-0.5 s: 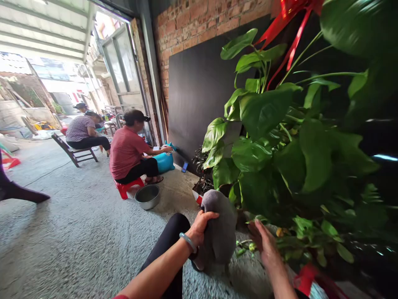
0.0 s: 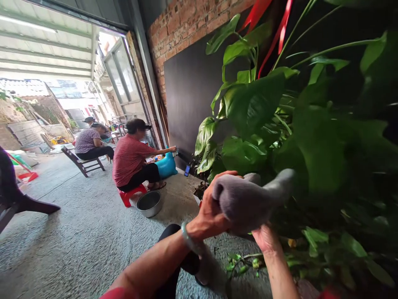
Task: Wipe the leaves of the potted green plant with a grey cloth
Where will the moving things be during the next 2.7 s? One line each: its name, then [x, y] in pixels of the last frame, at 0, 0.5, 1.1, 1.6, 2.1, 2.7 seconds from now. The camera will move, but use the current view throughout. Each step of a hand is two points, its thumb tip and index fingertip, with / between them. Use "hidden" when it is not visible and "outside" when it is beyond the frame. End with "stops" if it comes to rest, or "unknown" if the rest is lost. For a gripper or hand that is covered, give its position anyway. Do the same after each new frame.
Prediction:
grey cloth with yellow stripe: [248, 202] [244, 194] [245, 192] [245, 188] [217, 206] [203, 155]
left hand: [249, 211]/[242, 180] [238, 197]/[233, 184] [233, 198]/[236, 186] [234, 194]/[237, 181] [210, 198]/[216, 189] [195, 161]/[198, 154]
right hand: [253, 213]/[254, 211] [270, 213]/[267, 210] [285, 220]/[285, 215] [285, 222]/[285, 217] [275, 220]/[276, 216] [267, 224]/[271, 221]

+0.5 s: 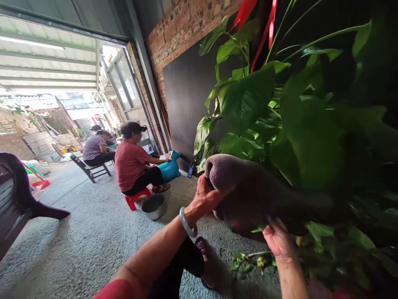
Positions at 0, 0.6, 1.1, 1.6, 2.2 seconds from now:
grey cloth with yellow stripe: [241, 189] [245, 189] [245, 185] [216, 204] [201, 154]
left hand: [235, 192]/[230, 180] [234, 196]/[236, 184] [234, 192]/[237, 179] [209, 196]/[215, 186] [194, 160]/[196, 153]
right hand: [273, 210]/[270, 208] [289, 217]/[289, 212] [289, 219]/[289, 214] [278, 217]/[279, 214] [270, 222]/[274, 219]

